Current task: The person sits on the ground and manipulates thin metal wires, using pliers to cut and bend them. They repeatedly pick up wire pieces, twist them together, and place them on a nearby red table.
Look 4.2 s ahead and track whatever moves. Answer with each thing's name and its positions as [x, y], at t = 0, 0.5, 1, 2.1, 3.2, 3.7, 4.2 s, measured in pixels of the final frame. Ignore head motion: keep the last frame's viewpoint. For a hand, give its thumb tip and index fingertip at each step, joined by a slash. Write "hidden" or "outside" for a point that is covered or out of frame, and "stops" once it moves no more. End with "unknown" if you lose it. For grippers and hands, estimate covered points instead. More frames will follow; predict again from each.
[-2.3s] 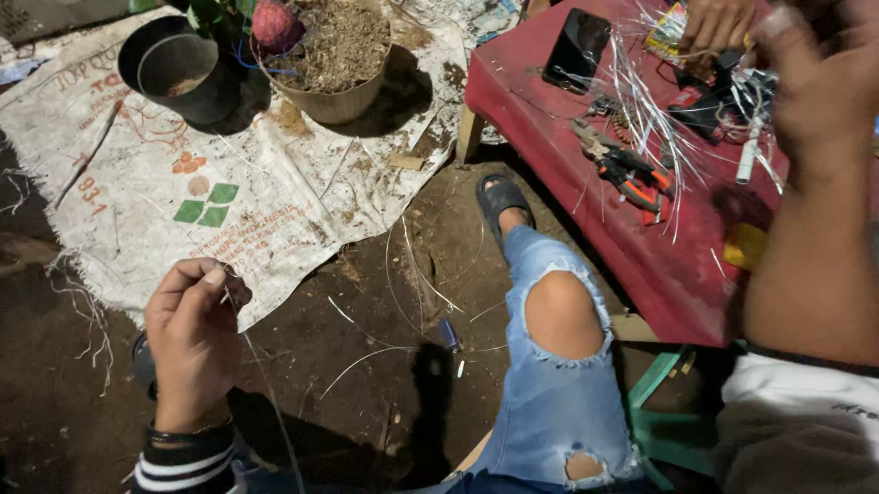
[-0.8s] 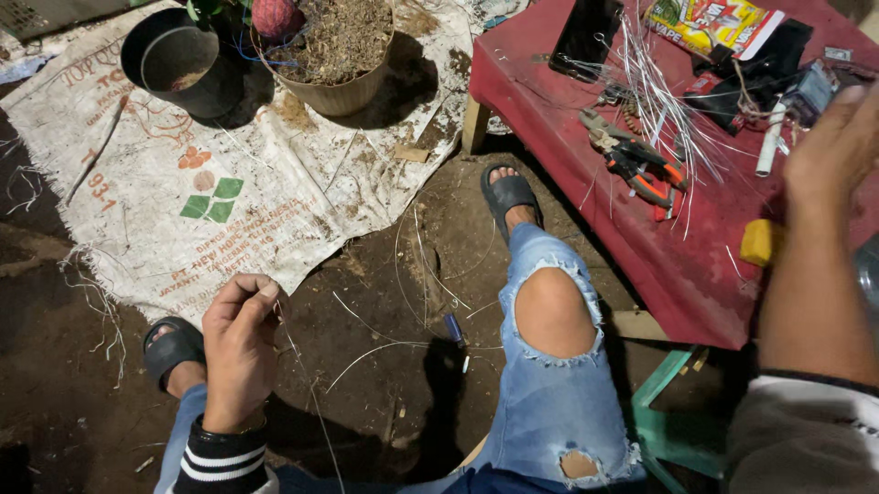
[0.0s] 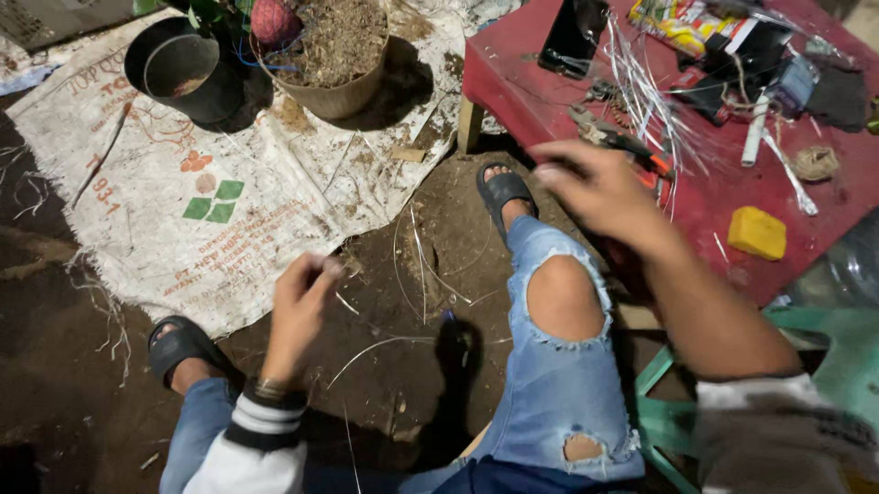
long thin silver wire: [341, 377] [369, 151] [378, 132] [346, 337] [348, 355] [351, 294] [359, 351]
left hand: [333, 266]/[336, 268] [369, 181]/[356, 165] [366, 165]/[349, 143] [344, 242]/[349, 243] [330, 276]/[330, 276] [351, 271]/[350, 271] [342, 280]/[345, 283]
right hand: [543, 177]/[537, 149] [348, 201]/[338, 188] [380, 181]/[375, 165] [444, 196]/[426, 172] [361, 284]/[343, 268] [359, 262]/[362, 274] [369, 282]/[354, 275]

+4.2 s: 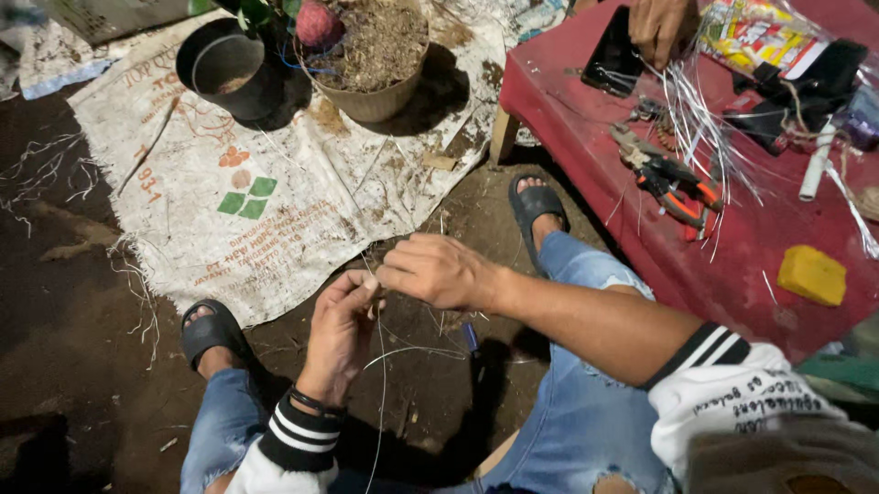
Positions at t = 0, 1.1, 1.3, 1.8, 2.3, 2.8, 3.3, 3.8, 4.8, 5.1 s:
long thin silver wire: [382, 350] [382, 348] [377, 300] [380, 353] [389, 374] [392, 359] [396, 360] [399, 332] [452, 334] [457, 338]
left hand: [371, 279]/[373, 281] [367, 283]/[376, 287] [377, 284]/[377, 286] [371, 285]/[379, 289] [387, 297]/[390, 300] [386, 286]/[387, 291] [393, 294]/[397, 297] [393, 288]/[374, 266] [452, 335]/[450, 330] [459, 352]/[465, 350]
right hand: [397, 283]/[384, 274] [384, 287]/[392, 284] [378, 274]/[384, 288] [393, 291]/[394, 282] [399, 299]/[405, 296] [407, 295]/[401, 263] [400, 297]/[402, 294] [409, 277]/[407, 274] [464, 252]/[465, 245] [441, 264]/[444, 249]

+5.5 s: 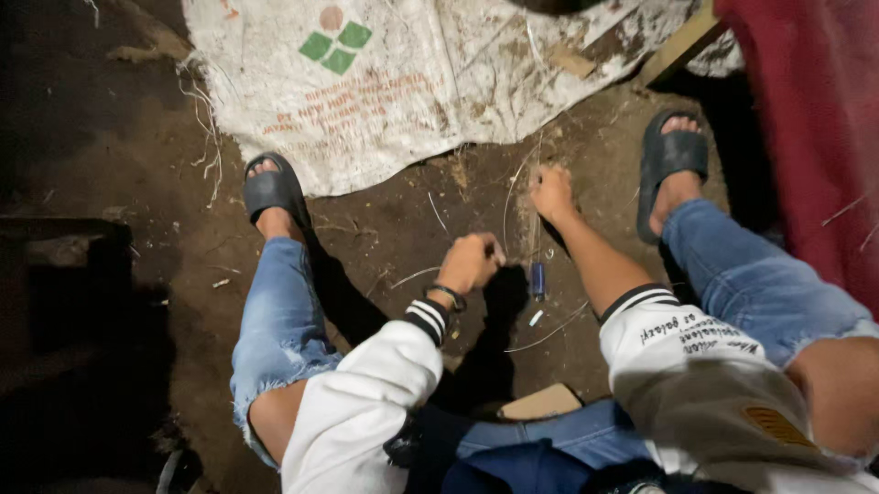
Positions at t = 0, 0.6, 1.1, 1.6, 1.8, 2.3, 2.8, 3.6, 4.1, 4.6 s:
long thin silver wire: [497, 254] [488, 254] [498, 249] [509, 208] [497, 210] [490, 209] [483, 179] [499, 198] [520, 180] [500, 190]
left hand: [498, 257]/[499, 252] [487, 255]/[483, 251] [497, 251]/[491, 235] [494, 206]/[504, 211] [488, 213]/[490, 207] [483, 223]/[473, 212] [487, 189]/[475, 185] [495, 188]/[495, 192] [512, 174]/[511, 176] [508, 162]/[504, 174]
right hand: [528, 181]/[530, 174] [526, 280]/[526, 278] [497, 272]/[487, 265] [528, 220]/[511, 216] [533, 221]/[509, 218] [523, 218]/[527, 213] [509, 191]/[523, 192] [516, 208]/[509, 212] [555, 172]/[542, 182] [557, 197]/[599, 69]

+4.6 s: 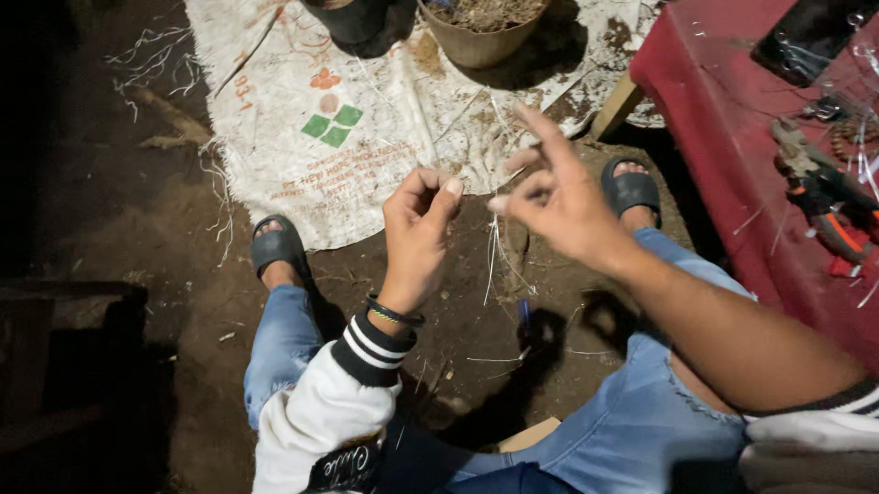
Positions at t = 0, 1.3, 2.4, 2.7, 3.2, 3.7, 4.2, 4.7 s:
long thin silver wire: [453, 206] [455, 309] [466, 313] [469, 307] [473, 311] [462, 312] [454, 294] [460, 302]
left hand: [456, 183]/[456, 193] [486, 202]/[484, 211] [475, 198]/[481, 204] [475, 195]/[482, 202] [478, 197]/[484, 206] [476, 198]/[481, 200] [480, 204]/[488, 169] [478, 199]/[482, 189]
right hand: [496, 207]/[515, 113] [503, 202]/[500, 195] [500, 209]/[492, 183] [500, 207]/[496, 172] [495, 208]/[495, 181] [493, 208]/[492, 186] stops

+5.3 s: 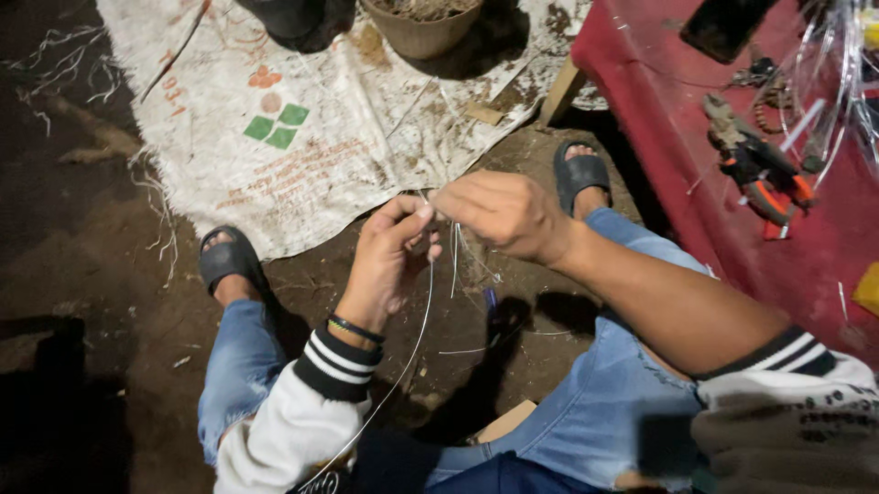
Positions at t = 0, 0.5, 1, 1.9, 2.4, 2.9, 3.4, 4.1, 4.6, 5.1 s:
long thin silver wire: [429, 302] [431, 296] [426, 301] [430, 300] [441, 315] [435, 314] [436, 321] [445, 314] stops
left hand: [424, 211]/[426, 213] [426, 214]/[429, 216] [422, 217]/[426, 218] [428, 229]/[428, 235] [434, 238]/[437, 245] [426, 233]/[430, 239] [440, 236]/[436, 242] [440, 243]/[441, 250] [432, 236]/[434, 247] [439, 238]/[436, 236]
right hand: [460, 214]/[438, 196] [448, 218]/[445, 203] [442, 224]/[444, 199] [442, 230]/[447, 236] [442, 241]/[457, 240] [459, 246]/[447, 231] [447, 230]/[449, 234] [449, 241]/[461, 245] [470, 243]/[451, 231] [448, 239]/[456, 239]

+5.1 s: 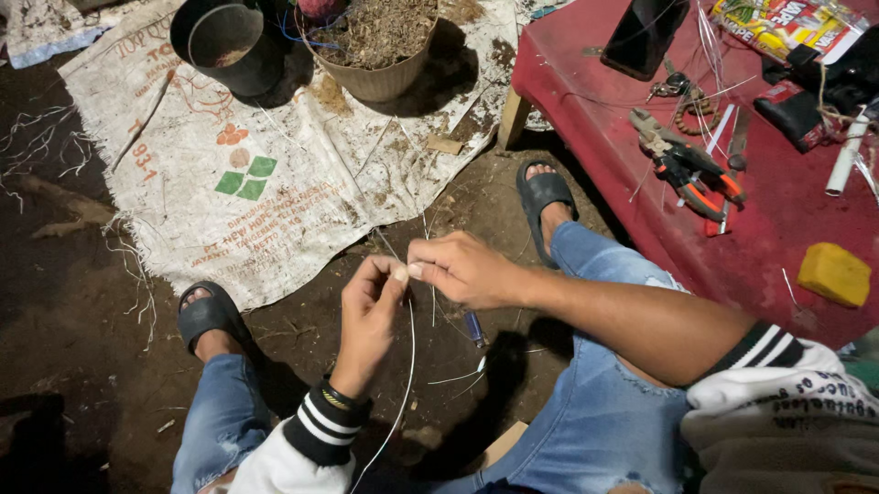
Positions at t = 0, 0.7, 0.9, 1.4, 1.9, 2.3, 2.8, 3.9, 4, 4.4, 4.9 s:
long thin silver wire: [413, 343] [407, 298] [410, 299] [437, 287] [377, 308] [297, 262] [363, 247] [293, 220] [277, 219] hidden hidden
left hand: [405, 271]/[403, 269] [398, 286]/[415, 257] [414, 277]/[424, 260] [436, 292]/[440, 282] [384, 286]/[391, 283] [301, 259]/[303, 255] [361, 247]/[363, 249] [276, 209]/[282, 213] [262, 210]/[270, 214] [211, 214]/[224, 217] [94, 242]/[134, 260]
right hand: [412, 271]/[420, 270] [428, 259]/[441, 253] [435, 262]/[445, 260] [471, 246]/[477, 243] [491, 230]/[492, 229] [532, 315]/[532, 289] [466, 275]/[469, 263] [361, 398]/[347, 378] [358, 400]/[354, 381] [347, 486]/[337, 476] [389, 353]/[383, 347]

